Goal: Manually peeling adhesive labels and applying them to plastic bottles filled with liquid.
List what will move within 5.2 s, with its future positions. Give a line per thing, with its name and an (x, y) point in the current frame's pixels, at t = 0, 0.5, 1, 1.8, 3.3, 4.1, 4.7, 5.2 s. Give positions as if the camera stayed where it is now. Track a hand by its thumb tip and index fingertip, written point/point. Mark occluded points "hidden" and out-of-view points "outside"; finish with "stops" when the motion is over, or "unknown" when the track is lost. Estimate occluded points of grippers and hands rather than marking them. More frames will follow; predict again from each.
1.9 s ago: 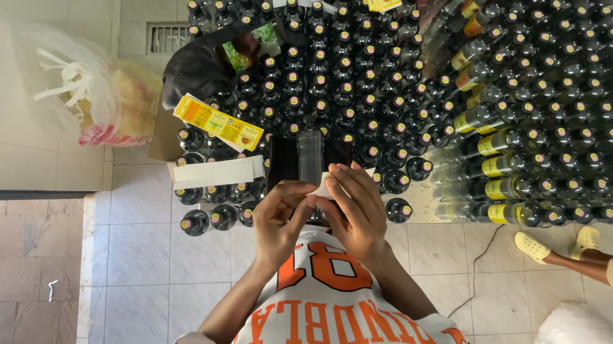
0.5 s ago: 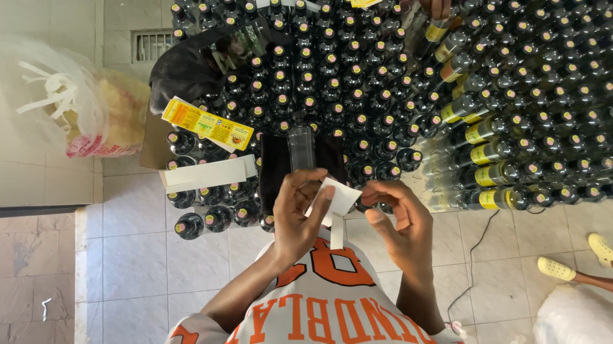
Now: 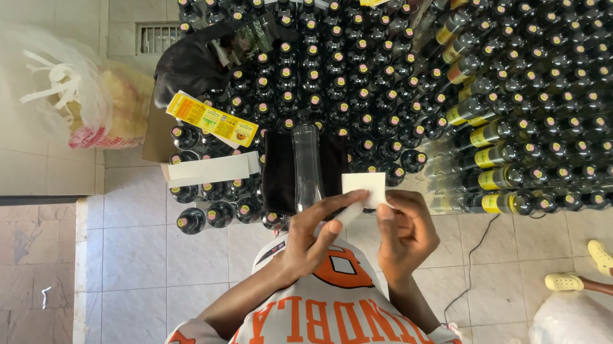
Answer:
yellow adhesive label: (362, 191) (329, 200) (347, 167) (392, 173) (319, 178) (316, 158) stops
white backing paper strip: (362, 191) (330, 203) (226, 165) (198, 170) (203, 165) stops
left hand: (343, 221)/(358, 195) (312, 204)/(335, 192) (178, 166)/(187, 153) (158, 175)/(140, 161) (296, 172)/(290, 177) (296, 152)/(291, 159) stops
right hand: (383, 204)/(385, 199) (333, 216)/(328, 207) (391, 179)/(389, 173) (417, 182)/(417, 180) (336, 176)/(338, 178) (326, 155)/(332, 161) stops

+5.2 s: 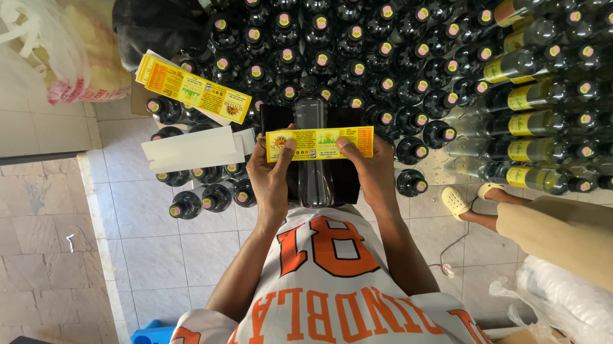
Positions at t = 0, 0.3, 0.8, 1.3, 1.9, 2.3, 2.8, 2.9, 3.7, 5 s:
clear plastic bottle with black cap: (313, 146) (313, 146) (313, 146) (313, 146) (313, 146) (313, 146) (363, 145) (368, 138) (328, 164) (333, 146)
yellow adhesive label: (319, 144) (319, 144) (319, 142) (318, 143) (320, 143) (320, 143) (361, 168) (367, 170) (339, 202) (337, 176)
left hand: (295, 139)/(289, 148) (295, 139)/(289, 149) (294, 138)/(288, 151) (294, 138)/(288, 150) (296, 141)/(291, 151) (294, 143)/(290, 153) (337, 163)/(318, 139) (334, 164)/(310, 138) (292, 172)/(328, 163) (350, 186)/(328, 135)
right hand: (332, 141)/(337, 144) (331, 139)/(337, 142) (331, 139)/(336, 141) (330, 137)/(337, 140) (331, 140)/(336, 143) (334, 149)/(342, 140) (340, 195)/(351, 154) (341, 193)/(354, 153) (318, 211)/(341, 179) (334, 210)/(345, 189)

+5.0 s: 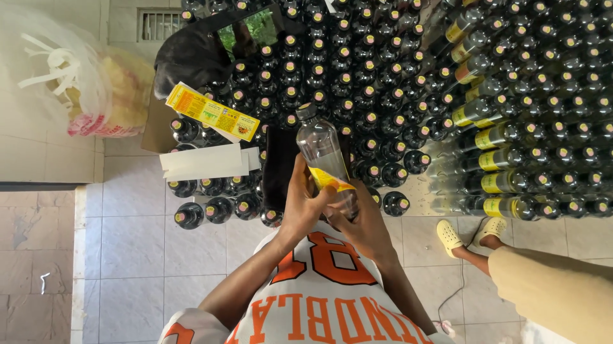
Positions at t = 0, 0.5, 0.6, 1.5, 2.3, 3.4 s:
clear plastic bottle with black cap: (326, 162) (328, 166) (327, 165) (328, 166) (341, 168) (520, 204)
yellow adhesive label: (329, 180) (334, 181) (332, 180) (334, 177) (347, 176) (507, 205)
left hand: (339, 188)/(321, 147) (333, 176)/(319, 144) (331, 174)/(317, 142) (340, 176)/(318, 142) (361, 182)/(343, 147) (484, 248)/(493, 181)
right hand: (325, 206)/(335, 192) (330, 204)/(339, 187) (330, 204)/(340, 187) (326, 205)/(352, 182) (340, 201)/(370, 182) (539, 196)/(547, 192)

